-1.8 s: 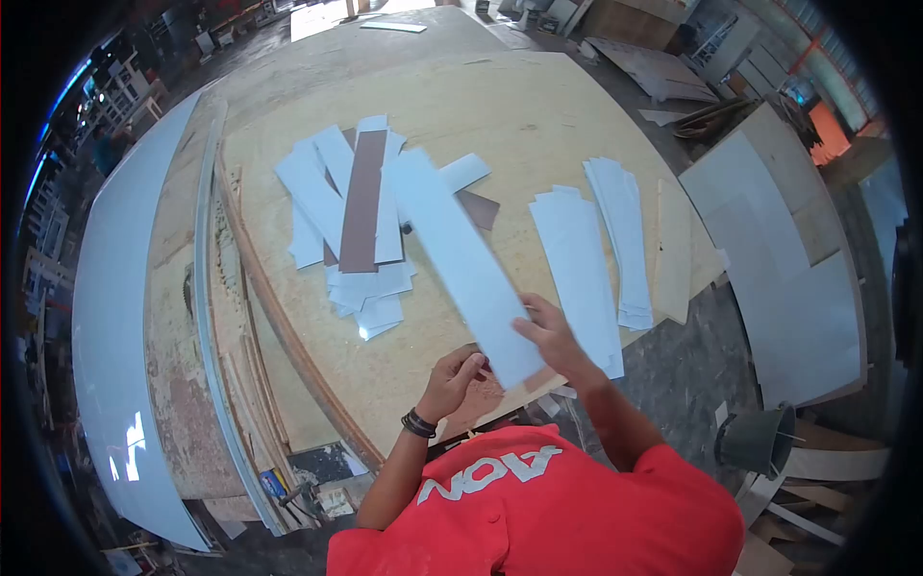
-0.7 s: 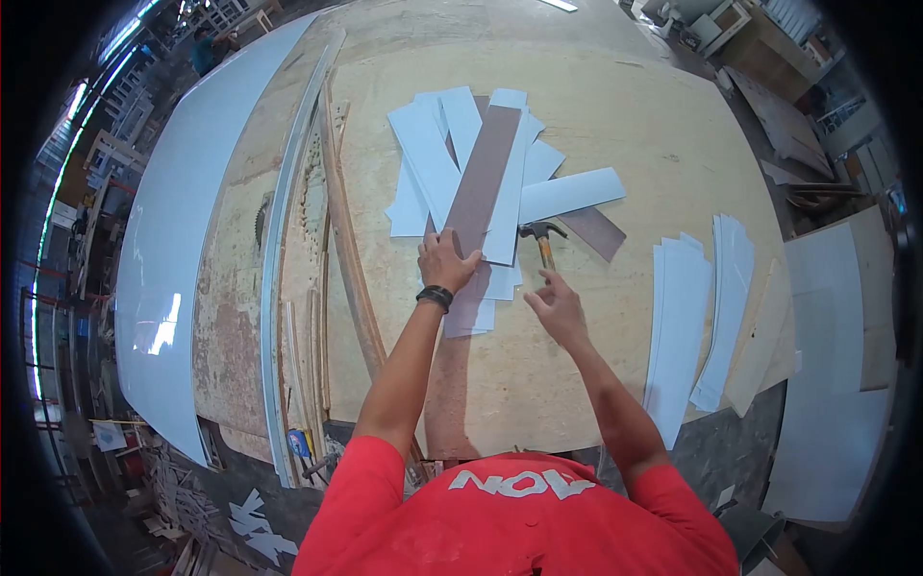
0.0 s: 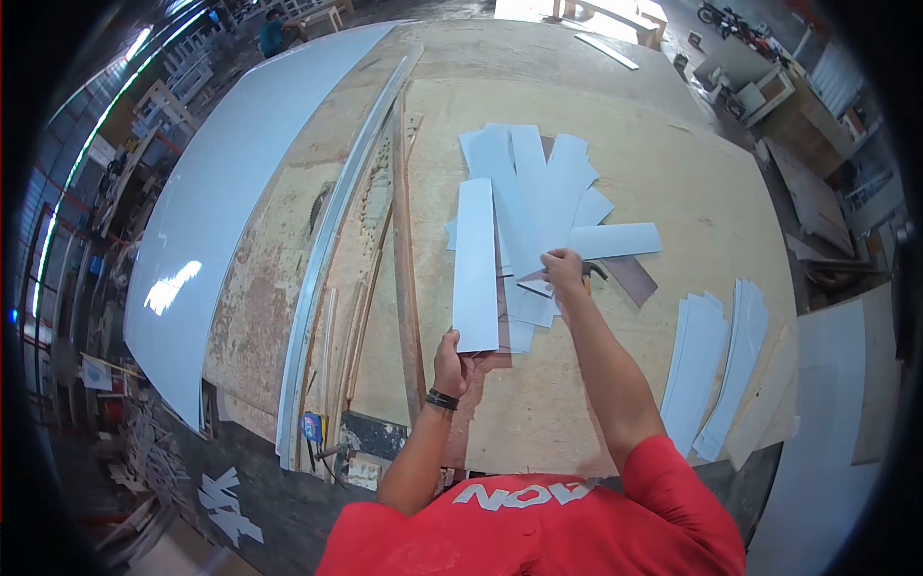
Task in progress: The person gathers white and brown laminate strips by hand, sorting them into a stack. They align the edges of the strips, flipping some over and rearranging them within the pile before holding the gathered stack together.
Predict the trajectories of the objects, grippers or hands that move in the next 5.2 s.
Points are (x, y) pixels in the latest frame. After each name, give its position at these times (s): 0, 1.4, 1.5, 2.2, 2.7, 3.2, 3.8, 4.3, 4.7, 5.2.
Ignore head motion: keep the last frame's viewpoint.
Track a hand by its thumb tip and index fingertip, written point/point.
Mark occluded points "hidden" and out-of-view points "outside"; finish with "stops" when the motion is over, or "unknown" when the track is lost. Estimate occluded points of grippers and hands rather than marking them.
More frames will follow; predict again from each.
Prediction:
white laminate strip with brown back: (476, 264) (699, 386) stops
glossy white laminate strip: (557, 213) (568, 224) (568, 224) (556, 213) (595, 249) (498, 256) (622, 323) (698, 375) (574, 400) (551, 440)
white laminate strip: (500, 194) (500, 194) (500, 194) (494, 194) (488, 203) (474, 264) (490, 232) stops
left hand: (454, 331)/(473, 324) (578, 426)/(576, 406) (560, 391)/(553, 377) (516, 266)/(482, 257) (499, 262)/(467, 257) (475, 356)/(471, 344) (575, 451)/(582, 422) (572, 436)/(576, 407) (552, 415)/(560, 379) (526, 434)/(522, 396)
right hand: (543, 256)/(546, 255) (673, 428)/(713, 411) (667, 409)/(706, 392) (547, 284)/(558, 283) (598, 342)/(599, 338) (523, 346)/(526, 338) (577, 407)/(616, 360) (633, 450)/(681, 419) (592, 455)/(631, 414) (717, 408)/(741, 400)

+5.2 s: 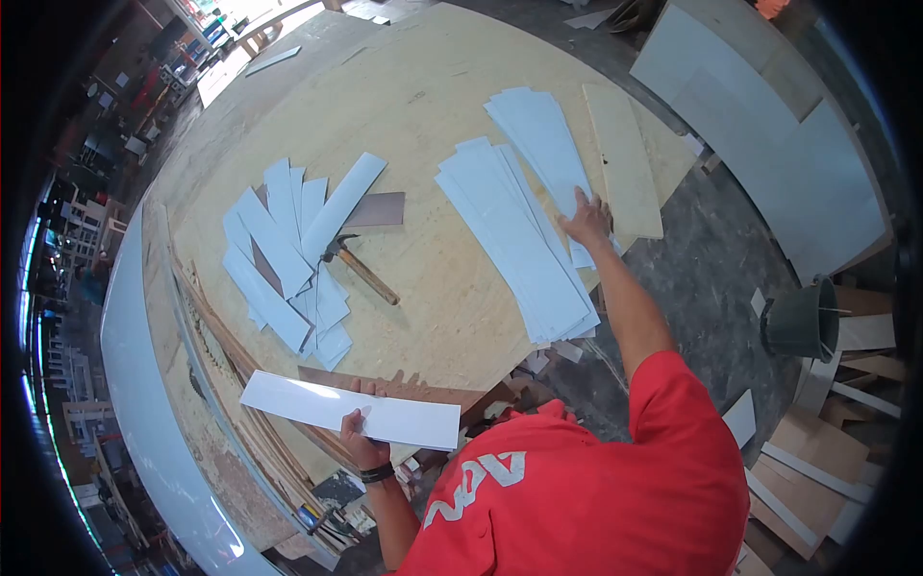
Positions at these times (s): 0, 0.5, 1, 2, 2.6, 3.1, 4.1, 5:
stack of wide white laminate strips: (516, 236) (516, 236) (514, 234) (478, 249) (493, 238) (496, 242) (490, 241) (488, 241)
stack of narrow white laminate strips: (554, 166) (571, 153) (579, 151) stops
glossy white laminate strip: (350, 410) (359, 418) (367, 395) stops
left hand: (357, 414)/(344, 387) (365, 421)/(345, 399) (368, 405)/(349, 407) (511, 326)/(504, 315) (533, 329)/(525, 326) (524, 320)/(519, 315) (530, 324)/(524, 313) (521, 318)/(514, 308)
right hand: (560, 217)/(580, 187) (589, 200)/(598, 172) (565, 275)/(587, 257) (533, 313)/(537, 294) (539, 316)/(562, 294) (542, 315)/(564, 287) (538, 315)/(559, 292) (530, 308)/(536, 300)

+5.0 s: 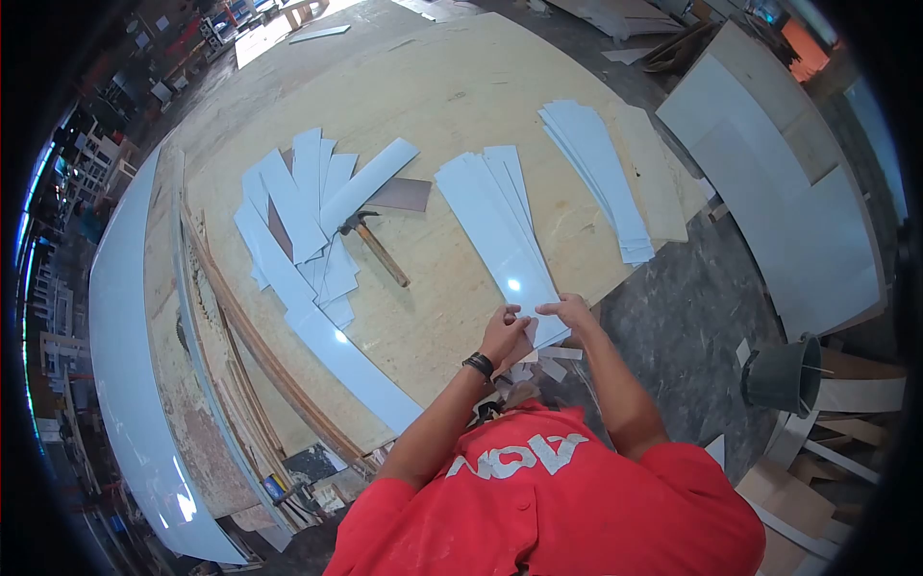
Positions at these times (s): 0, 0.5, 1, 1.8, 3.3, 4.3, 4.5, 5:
stack of wide white laminate strips: (505, 242) (499, 234) (492, 239) (481, 325) (487, 325) (450, 332) (458, 328) (438, 331)
left hand: (526, 319)/(519, 309) (530, 313)/(531, 303) (498, 334)/(498, 326) (478, 328)/(510, 325) (482, 341)/(487, 333) (452, 350)/(459, 337) (446, 350)/(456, 341) (445, 356)/(448, 340)
right hand: (537, 310)/(542, 305) (540, 304)/(550, 276) (529, 305)/(531, 280) (498, 381)/(494, 369) (523, 341)/(515, 340) (488, 358)/(489, 346) (503, 338)/(499, 329) (561, 262)/(567, 258)

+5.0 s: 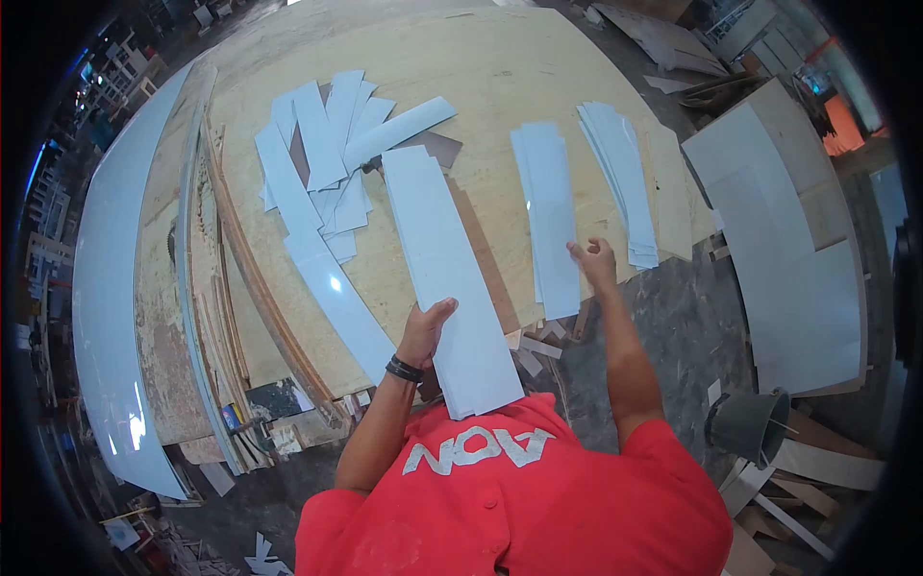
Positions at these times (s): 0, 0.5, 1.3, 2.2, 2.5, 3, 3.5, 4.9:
right hand: (574, 245)/(580, 243) (490, 310)/(491, 299) (491, 311)/(492, 294) (573, 253)/(585, 244) (482, 324)/(482, 305) (494, 320)/(490, 304) (559, 257)/(574, 247) (584, 252)/(592, 247)

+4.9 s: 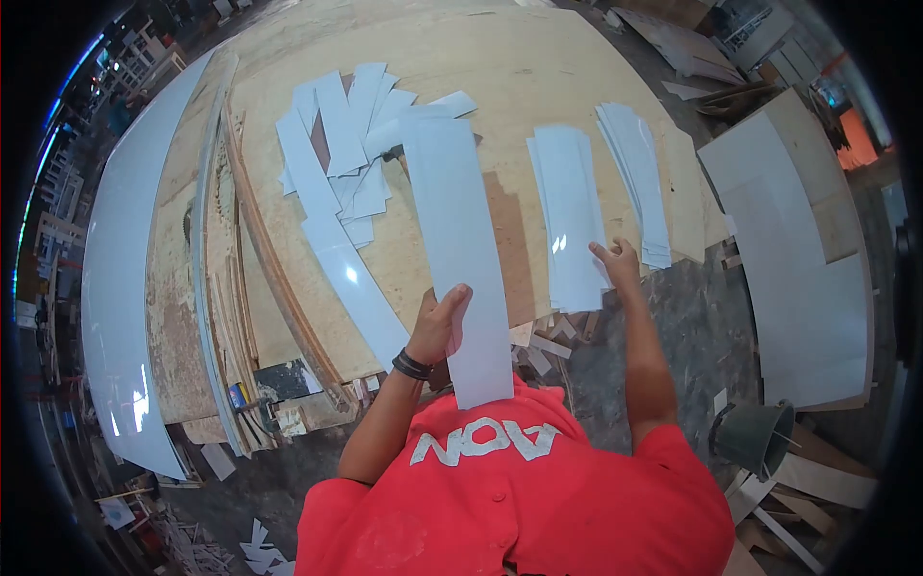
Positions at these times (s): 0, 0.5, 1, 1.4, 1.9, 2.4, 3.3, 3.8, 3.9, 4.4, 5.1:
stack of wide white laminate strips: (461, 256) (459, 248) (469, 243) (463, 252) (464, 248) (450, 243) (475, 228) (465, 235) (466, 241) (567, 234) (575, 220)
left hand: (461, 286)/(472, 281) (457, 288)/(466, 285) (460, 281)/(472, 280) (451, 282)/(469, 283) (458, 283)/(470, 289) (459, 291)/(474, 277) (460, 278)/(478, 285) (483, 287)/(489, 291) (479, 285)/(485, 285) (579, 243)/(560, 228) (570, 271)/(550, 262)
right hand: (599, 247)/(606, 242) (491, 309)/(495, 292) (545, 271)/(547, 255) (565, 253)/(573, 239) (494, 305)/(498, 283) (592, 237)/(593, 229) (508, 296)/(510, 283) (496, 306)/(495, 285) (547, 272)/(560, 256) (609, 282)/(612, 283) (588, 281)/(600, 283)

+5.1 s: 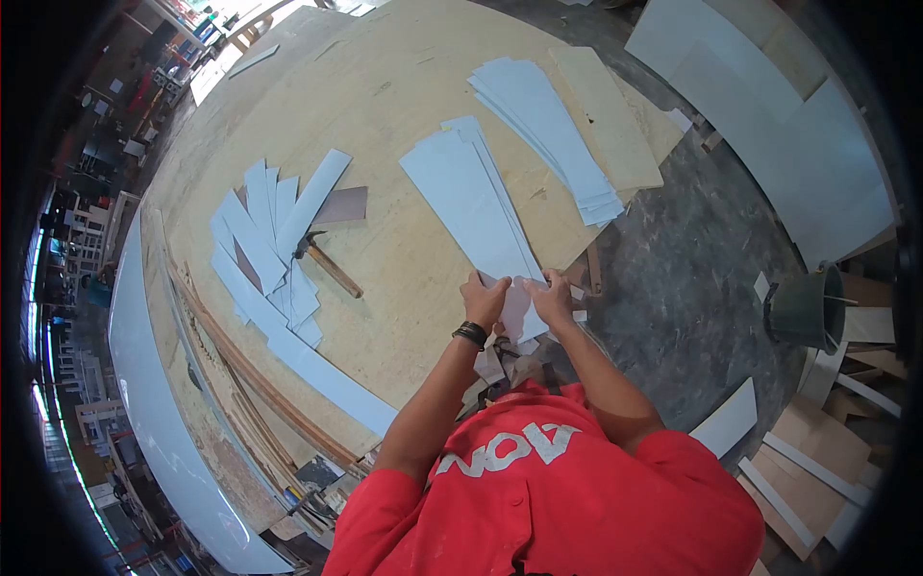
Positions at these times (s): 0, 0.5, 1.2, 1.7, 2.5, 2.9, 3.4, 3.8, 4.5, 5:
stack of wide white laminate strips: (486, 223) (485, 219) (475, 222) (446, 231) (372, 165) (388, 168) (404, 184) (412, 195) (391, 198) (400, 273)
left hand: (503, 280)/(483, 277) (503, 277)/(491, 275) (489, 270)/(489, 272) (484, 274)/(478, 268) (396, 195)/(395, 158) (423, 214)/(383, 149) (445, 238)/(371, 149) (452, 240)/(403, 167) (410, 223)/(386, 168) (391, 282)/(424, 263)
right hand: (526, 282)/(545, 273) (520, 288)/(535, 279) (505, 284)/(519, 255) (489, 291)/(496, 275) (457, 319)/(462, 232) (428, 282)/(427, 196) (424, 288)/(417, 204) (425, 283)/(419, 204) (428, 293)/(431, 220) (422, 310)/(426, 293)

